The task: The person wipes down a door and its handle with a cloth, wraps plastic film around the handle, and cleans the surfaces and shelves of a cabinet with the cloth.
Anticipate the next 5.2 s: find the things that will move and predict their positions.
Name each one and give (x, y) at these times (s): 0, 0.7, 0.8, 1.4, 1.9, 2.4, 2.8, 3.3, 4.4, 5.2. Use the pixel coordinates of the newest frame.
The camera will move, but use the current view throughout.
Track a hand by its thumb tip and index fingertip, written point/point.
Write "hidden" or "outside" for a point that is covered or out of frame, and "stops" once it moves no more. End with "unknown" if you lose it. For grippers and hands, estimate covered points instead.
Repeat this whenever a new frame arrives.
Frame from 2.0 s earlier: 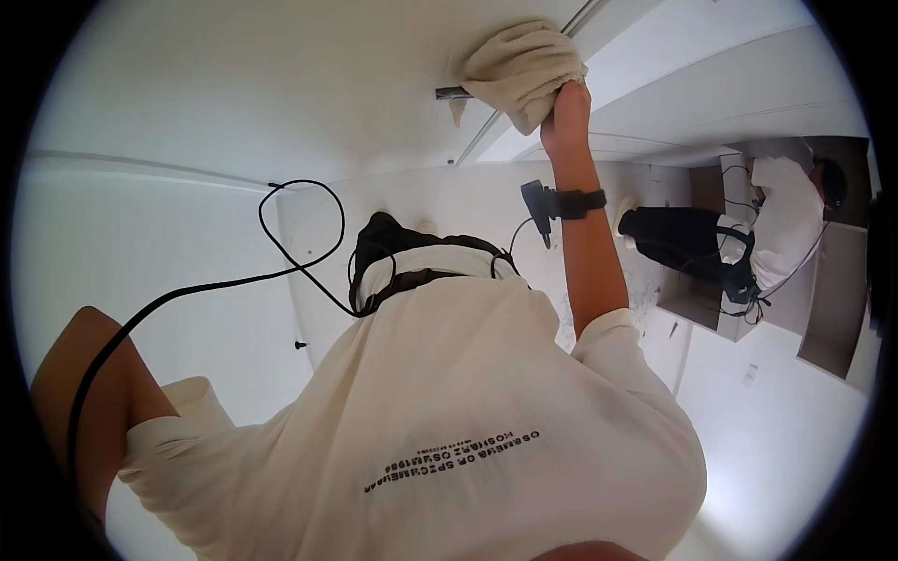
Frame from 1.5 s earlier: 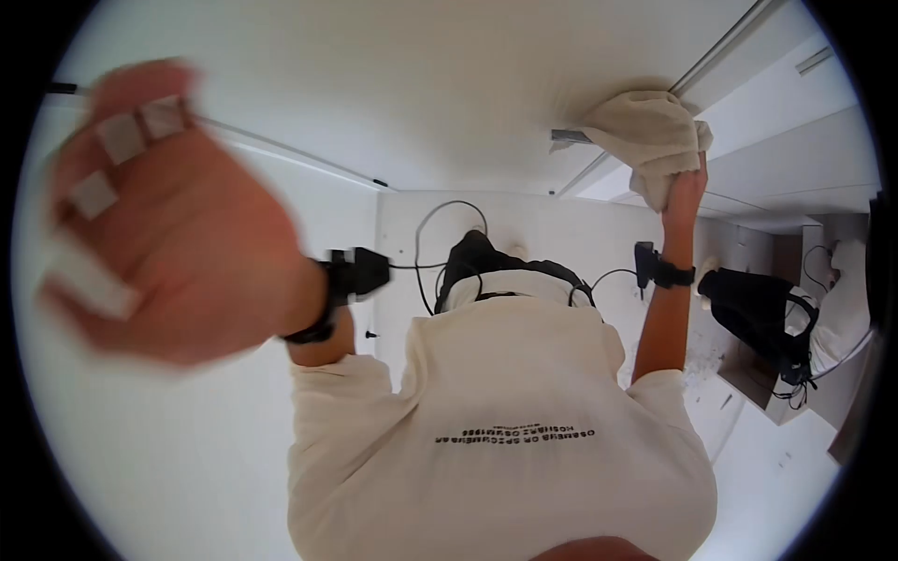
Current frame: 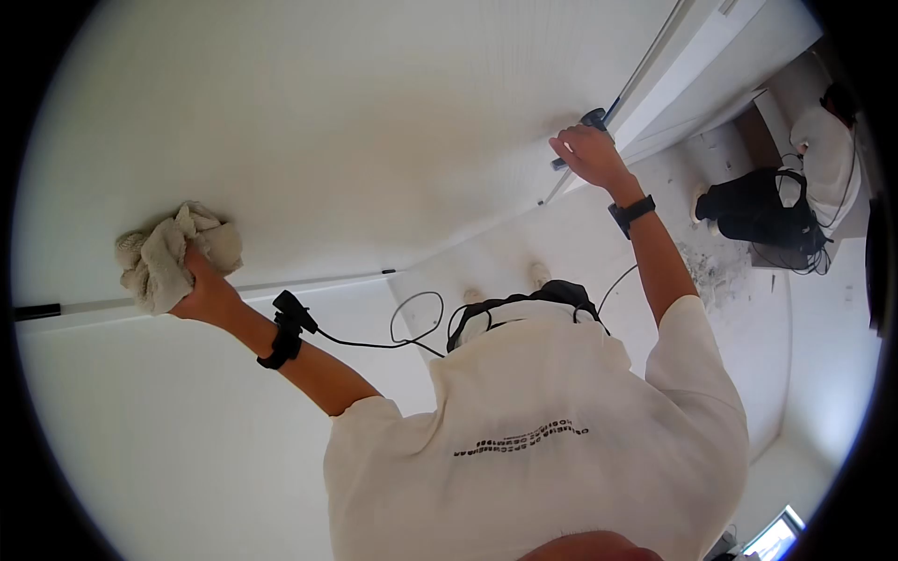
beige cleaning cloth: (175, 250) (281, 269) (265, 269) (262, 272) (246, 274) (306, 276) (236, 249) (404, 225) (424, 214) (324, 182)
left hand: (180, 247)/(155, 251) (265, 270)/(258, 265) (259, 267)/(244, 264) (301, 263)/(268, 258) (264, 255)/(232, 275) (313, 266)/(292, 276) (244, 242)/(229, 249) (417, 234)/(408, 223) (435, 232)/(430, 215) (339, 189)/(299, 182)
right hand: (558, 145)/(566, 150) (540, 140)/(561, 152) (546, 140)/(566, 152) (556, 134)/(573, 145) (558, 133)/(575, 144) (565, 144)/(558, 137) (566, 144)/(568, 144) (553, 142)/(569, 152) (547, 148)/(557, 152) (428, 249)/(446, 257)

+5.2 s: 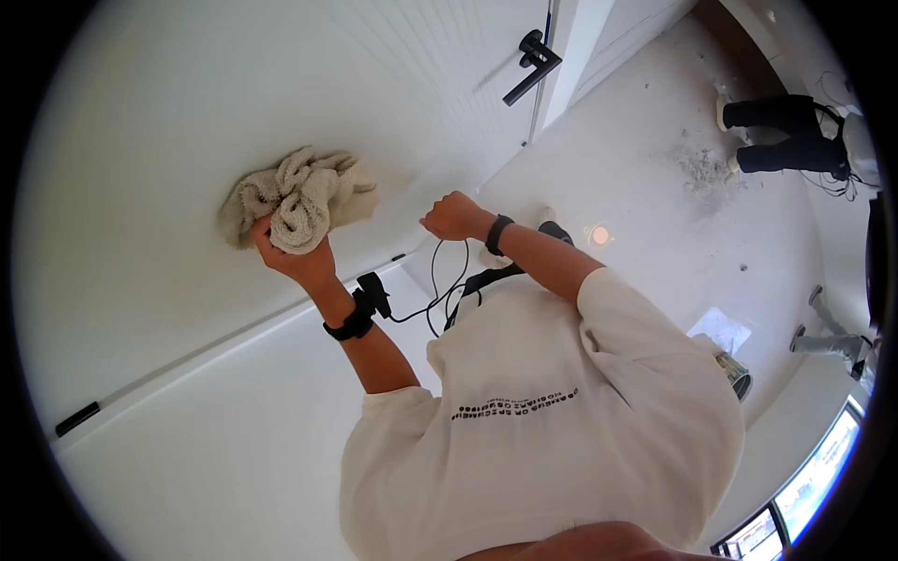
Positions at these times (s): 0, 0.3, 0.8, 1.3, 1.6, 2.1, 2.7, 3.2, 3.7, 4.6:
beige cleaning cloth: (300, 196) (321, 190) (430, 114) (386, 172) (388, 178) (414, 189) (415, 192) (422, 202) (404, 223) (425, 212)
clear plastic film sleeve: hidden (507, 180) (681, 219) (682, 221) (653, 159) (577, 130) (496, 120) (429, 135) (424, 132) (418, 127)
left hand: (317, 198)/(278, 205) (341, 195)/(306, 192) (448, 126)/(424, 101) (400, 195)/(365, 168) (401, 215)/(387, 162) (402, 205)/(431, 178) (415, 190)/(424, 158) (410, 196)/(424, 187) (417, 182)/(421, 159) (432, 143)/(428, 125)
right hand: (427, 220)/(447, 222) (494, 179)/(511, 190) (737, 204)/(715, 204) (745, 205)/(730, 208) (709, 120)/(695, 121) (641, 62)/(610, 65) (573, 49)/(508, 60) (420, 137)/(423, 144) (377, 199)/(379, 185) (408, 174)/(383, 153)

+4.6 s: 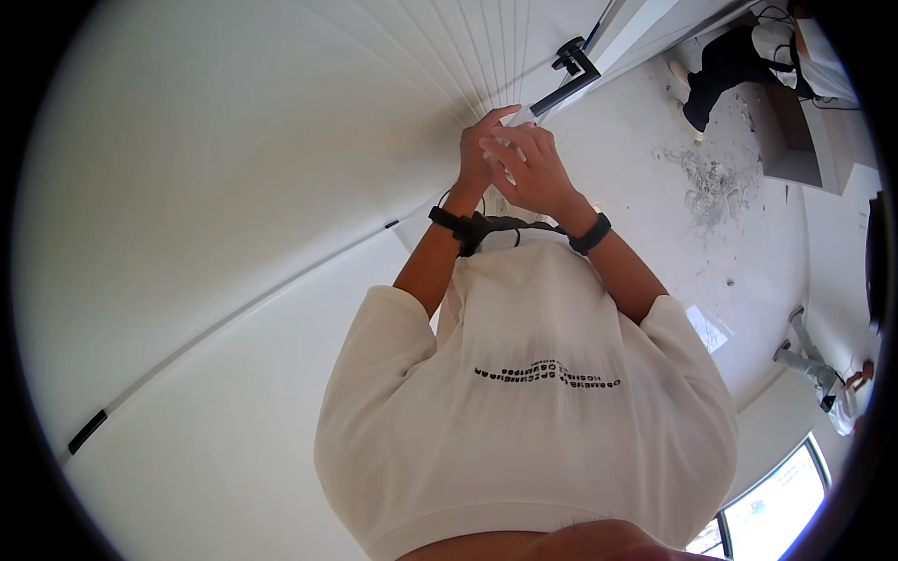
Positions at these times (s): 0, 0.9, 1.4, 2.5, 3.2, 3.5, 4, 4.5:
beige cleaning cloth: (502, 201) (524, 174) (523, 171) (520, 182) (518, 176) (522, 179) (544, 160) (599, 131)
clear plastic film sleeve: (515, 119) (498, 95) (494, 118) (515, 113) (540, 106) (543, 102) (559, 93) (626, 78)
left hand: (522, 136)/(517, 115) (522, 108)/(514, 110) (525, 120)/(517, 122) (511, 112)/(510, 116) (522, 119)/(520, 122) (527, 117)/(529, 123) (559, 102)/(554, 112) (625, 85)/(609, 95)
right hand: (501, 165)/(486, 142) (535, 127)/(526, 124) (537, 122)/(531, 119) (553, 106)/(542, 109) (575, 93)/(569, 93) (578, 87)/(572, 87) (590, 69)/(581, 69) (651, 57)/(632, 63)

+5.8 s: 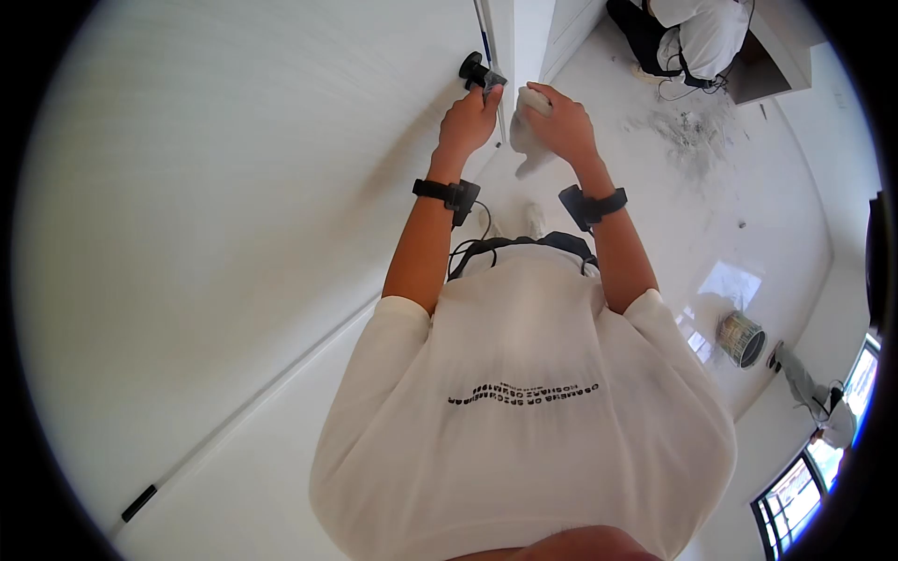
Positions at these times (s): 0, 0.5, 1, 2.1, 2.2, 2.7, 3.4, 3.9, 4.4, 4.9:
beige cleaning cloth: (529, 133) (520, 146) (542, 147) (504, 151) (527, 146) (464, 50) (482, 79) (501, 135) (488, 84) (485, 97)
clear plastic film sleeve: (492, 84) (491, 84) (494, 83) (492, 84) (492, 84) (483, 90) (482, 90) stops
left hand: (498, 86)/(488, 104) (482, 73)/(484, 111) (484, 76)/(490, 115) (484, 79)/(484, 109) (481, 78)/(483, 109) (483, 99)/(483, 90) (472, 97)/(475, 110) (470, 85)/(473, 118) (470, 86)/(468, 124) (471, 86)/(466, 130)
right hand: (526, 107)/(530, 81) (501, 108)/(499, 72) (542, 119)/(555, 85) (511, 122)/(510, 108) (532, 108)/(530, 93) (465, 1)/(483, 3) (472, 78)/(489, 60) (491, 121)/(497, 98) (471, 98)/(483, 77) (475, 110)/(486, 101)

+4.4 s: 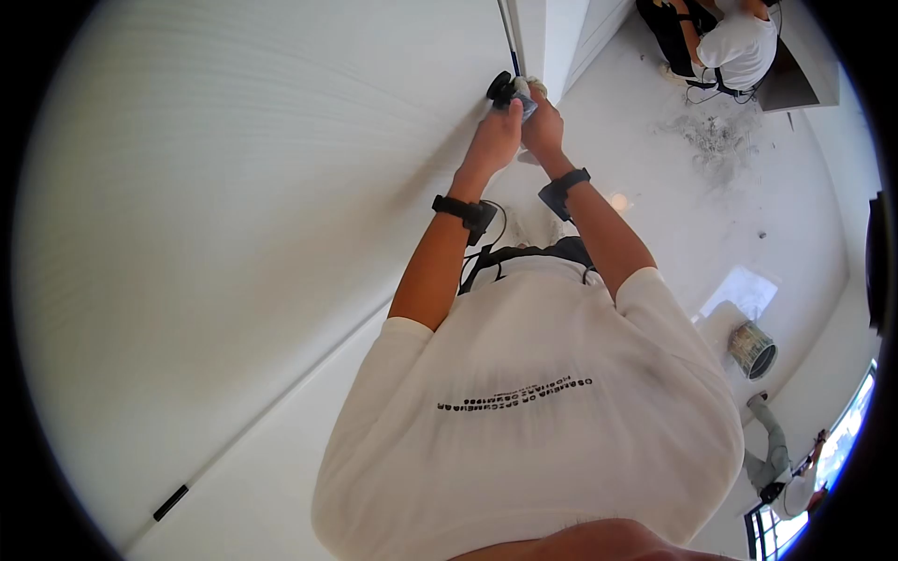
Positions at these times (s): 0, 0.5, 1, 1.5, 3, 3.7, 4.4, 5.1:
beige cleaning cloth: (532, 95) (525, 104) hidden hidden (537, 157) (535, 166) (515, 176) (519, 221)
clear plastic film sleeve: (523, 107) (522, 105) (524, 107) (527, 107) (522, 110) (520, 118) (504, 131) (489, 194)
left hand: (518, 101)/(513, 137) (519, 101)/(511, 143) (519, 103)/(522, 138) (523, 105)/(524, 136) (514, 107)/(515, 125) (508, 121)/(508, 142) (490, 141)/(494, 160) (478, 191)/(477, 212)
right hand: (514, 108)/(526, 87) (515, 118)/(525, 108) (492, 161)/(500, 151) (478, 187)/(480, 184) (529, 111)/(527, 117) (525, 128)/(526, 129) (507, 138)/(513, 144) (505, 195)/(505, 195)

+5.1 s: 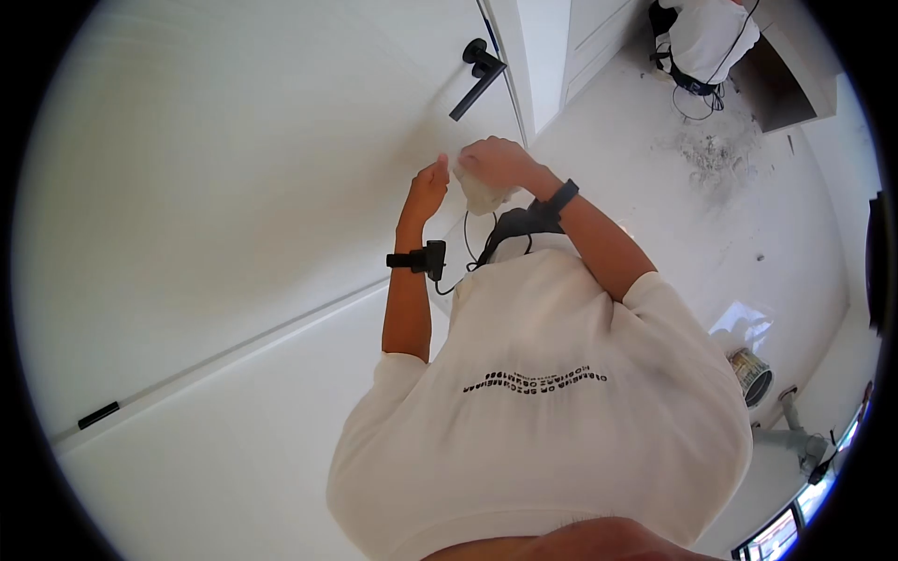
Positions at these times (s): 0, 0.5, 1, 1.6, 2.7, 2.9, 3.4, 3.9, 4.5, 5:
beige cleaning cloth: (481, 188) (595, 230) (613, 355) (753, 407) (842, 355) (852, 359) hidden hidden hidden hidden
clear plastic film sleeve: (453, 161) (539, 182) (615, 289) (780, 370) (850, 354) (857, 357) hidden hidden hidden hidden
left hand: (442, 158)/(442, 183) (535, 200)/(520, 190) (611, 294)/(604, 271) (772, 377)/(776, 359) (849, 346)/(855, 350) (859, 350)/(864, 354) unknown
right hand: (466, 158)/(469, 163) (592, 204)/(587, 172) (625, 331)/(634, 301) (772, 396)/(780, 376) (849, 347)/(846, 339) (857, 353)/(857, 343) unknown

